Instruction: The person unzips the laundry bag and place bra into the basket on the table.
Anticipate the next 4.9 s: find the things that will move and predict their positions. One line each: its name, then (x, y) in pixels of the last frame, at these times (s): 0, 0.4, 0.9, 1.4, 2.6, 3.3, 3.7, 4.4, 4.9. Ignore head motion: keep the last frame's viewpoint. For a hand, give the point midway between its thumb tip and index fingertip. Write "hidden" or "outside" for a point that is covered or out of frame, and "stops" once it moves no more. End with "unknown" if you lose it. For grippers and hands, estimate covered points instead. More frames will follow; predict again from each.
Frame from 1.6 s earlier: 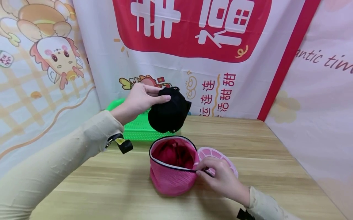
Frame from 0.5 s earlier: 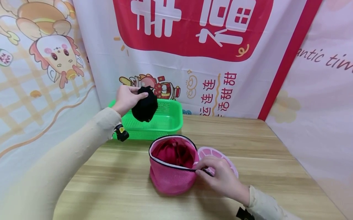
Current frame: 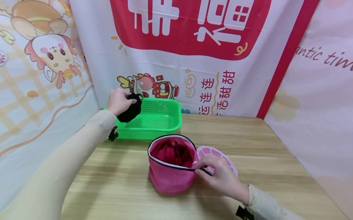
black bra: (130, 109) (129, 114) (129, 120) (132, 122) stops
dark red bra: (172, 153) (172, 153) (172, 153) (172, 153) (172, 153) (172, 153) (172, 153) (180, 160) (181, 160)
left hand: (133, 99) (130, 107) (126, 111) (138, 101) (177, 133) (174, 155) (173, 157) (169, 158) (166, 160)

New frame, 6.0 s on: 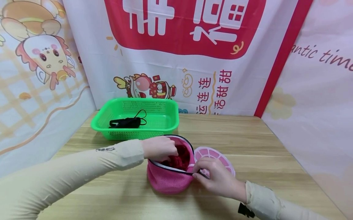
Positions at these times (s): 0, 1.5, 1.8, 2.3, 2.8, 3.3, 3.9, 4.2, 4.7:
dark red bra: (177, 159) (173, 145) (171, 139) (170, 123) (166, 104) (157, 102) (156, 105) (157, 107) (157, 112)
left hand: (169, 160) (172, 135) (171, 126) (169, 106) (161, 90) (151, 88) (151, 93) (152, 96) (153, 104)

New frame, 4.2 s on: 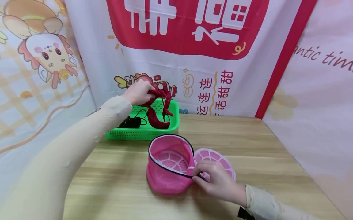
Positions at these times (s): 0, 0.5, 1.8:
dark red bra: (158, 108) (158, 112) (156, 122)
left hand: (153, 96) (154, 104) (159, 114)

